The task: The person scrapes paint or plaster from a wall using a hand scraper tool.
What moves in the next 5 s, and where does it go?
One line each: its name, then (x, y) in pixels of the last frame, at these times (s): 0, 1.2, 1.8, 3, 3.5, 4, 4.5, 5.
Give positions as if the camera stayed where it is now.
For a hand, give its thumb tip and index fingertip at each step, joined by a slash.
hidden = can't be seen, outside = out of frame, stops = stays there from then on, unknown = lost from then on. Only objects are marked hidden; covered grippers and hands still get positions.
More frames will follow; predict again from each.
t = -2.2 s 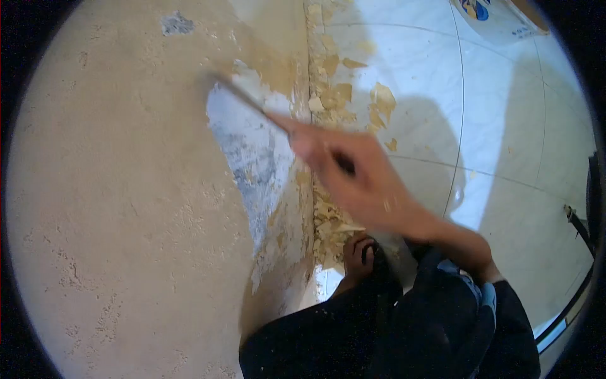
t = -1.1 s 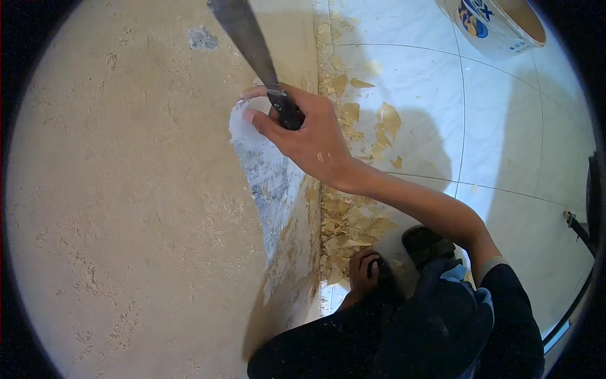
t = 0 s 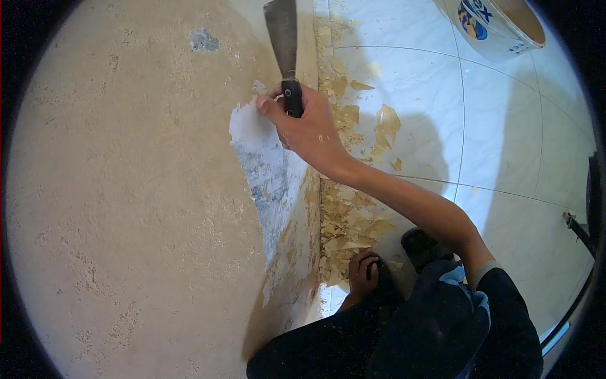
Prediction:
metal scraper with black handle: (288, 66) (281, 152) (287, 132) (284, 151) (286, 186) (270, 71) (245, 68) (278, 54)
right hand: (255, 100)/(267, 111) (315, 186)/(293, 148) (313, 163)/(297, 134) (321, 194)/(295, 162) (324, 217)/(296, 181) (249, 116)/(263, 105) (246, 104)/(257, 101) (264, 89)/(281, 101)

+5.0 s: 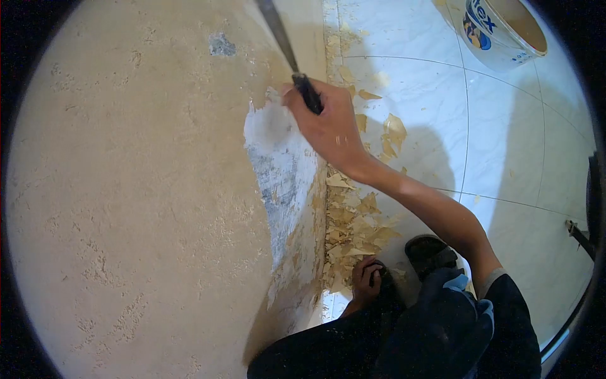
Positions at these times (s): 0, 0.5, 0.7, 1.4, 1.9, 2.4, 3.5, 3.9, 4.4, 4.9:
metal scraper with black handle: (292, 63) (302, 168) (318, 243) (300, 230) (306, 248) (312, 276) (315, 294) (313, 296) (312, 282) (310, 273)
left hand: (377, 270)/(378, 265) (377, 271)/(377, 266) (375, 272)/(374, 266) (367, 287)/(364, 280) (365, 284)/(360, 275) (358, 286)/(352, 277) (359, 303)/(351, 297) (361, 318)/(360, 315) (372, 317)/(369, 312) (378, 308)/(375, 299)
right hand: (277, 95)/(293, 107) (329, 201)/(317, 167) (349, 262)/(329, 245) (332, 251)/(310, 231) (335, 265)/(314, 248) (338, 288)/(319, 279) (338, 303)/(318, 296) (338, 305)/(315, 299) (340, 292)/(317, 285) (335, 286)/(314, 277)

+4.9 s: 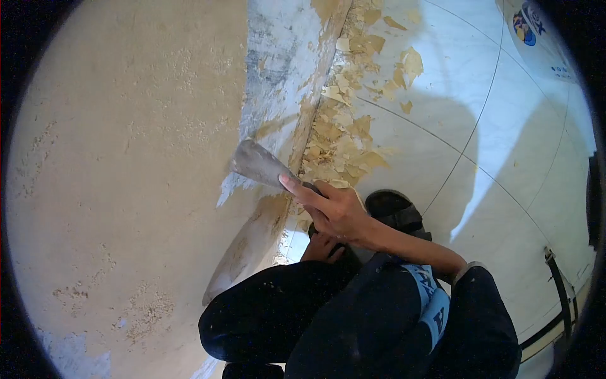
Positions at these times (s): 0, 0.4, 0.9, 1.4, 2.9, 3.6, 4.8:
metal scraper with black handle: (278, 175) (273, 163) (268, 139) (273, 136) (270, 167) (274, 161) (273, 120)
left hand: (342, 249)/(340, 238) (341, 246)/(339, 238) (342, 245)/(342, 237) (342, 244)/(342, 236) (341, 236)/(342, 229) (340, 246)/(341, 239) (340, 238)/(342, 232)
right hand: (304, 200)/(282, 178) (302, 192)/(280, 169) (291, 186)/(275, 155) (305, 186)/(283, 158) (298, 200)/(278, 168) (300, 207)/(282, 171) (308, 177)/(285, 137)

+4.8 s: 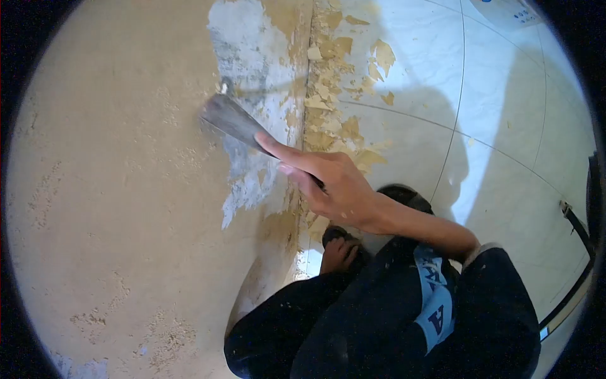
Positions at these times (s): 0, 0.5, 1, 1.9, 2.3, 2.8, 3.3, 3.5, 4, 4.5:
metal scraper with black handle: (257, 137) (253, 124) (252, 105) (262, 134) (273, 136) (271, 136) (235, 76) (261, 115) (257, 131) (258, 129)
right hand: (302, 185)/(271, 150) (295, 170)/(262, 129) (299, 164)/(269, 120) (282, 157)/(256, 115) (310, 164)/(281, 126) (306, 166)/(276, 133) (275, 115)/(243, 70) (300, 144)/(268, 105) (296, 161)/(262, 126) (291, 153)/(261, 113)

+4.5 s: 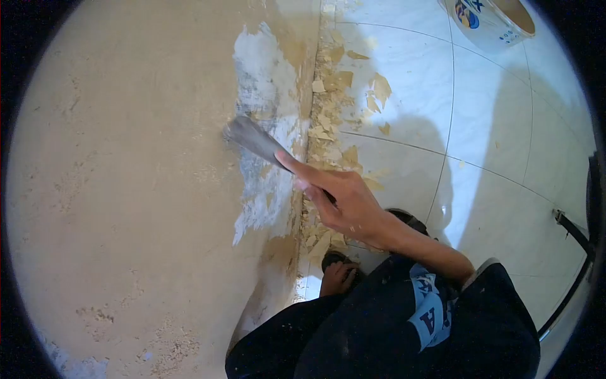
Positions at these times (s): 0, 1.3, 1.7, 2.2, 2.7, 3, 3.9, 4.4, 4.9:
metal scraper with black handle: (275, 153) (270, 133) (276, 147) (310, 81) (339, 50) (282, 97) (264, 78) (287, 40) (283, 81)
left hand: (354, 268)/(352, 263) (355, 271)/(354, 266) (354, 269)/(353, 264) (353, 270)/(351, 265) (347, 256)/(345, 249) (348, 246)/(349, 239) (353, 262)/(354, 255) stops
right hand: (302, 177)/(279, 139) (304, 168)/(279, 132) (301, 163)/(276, 127) (282, 100)/(295, 132) (273, 82)/(254, 79) (245, 129)/(245, 126) (235, 112)/(238, 111) (242, 54)/(245, 64) (243, 118)/(242, 122)

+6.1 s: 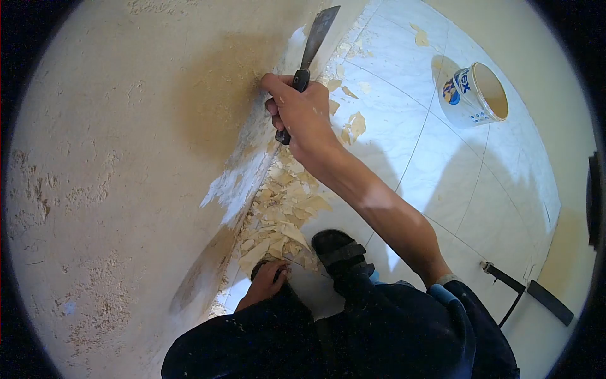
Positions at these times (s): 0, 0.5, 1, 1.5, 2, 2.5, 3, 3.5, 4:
metal scraper with black handle: (304, 67) (313, 82) (323, 109) (316, 111) (304, 100) (314, 122) (285, 118) (287, 105) (312, 128)
right hand: (262, 84)/(266, 95) (263, 92)/(261, 99) (270, 125)/(269, 128) (267, 132)/(269, 139) (257, 120)/(259, 111) (269, 142)/(270, 132) (253, 145)/(253, 143) (249, 129)/(251, 122) (271, 154)/(270, 155)

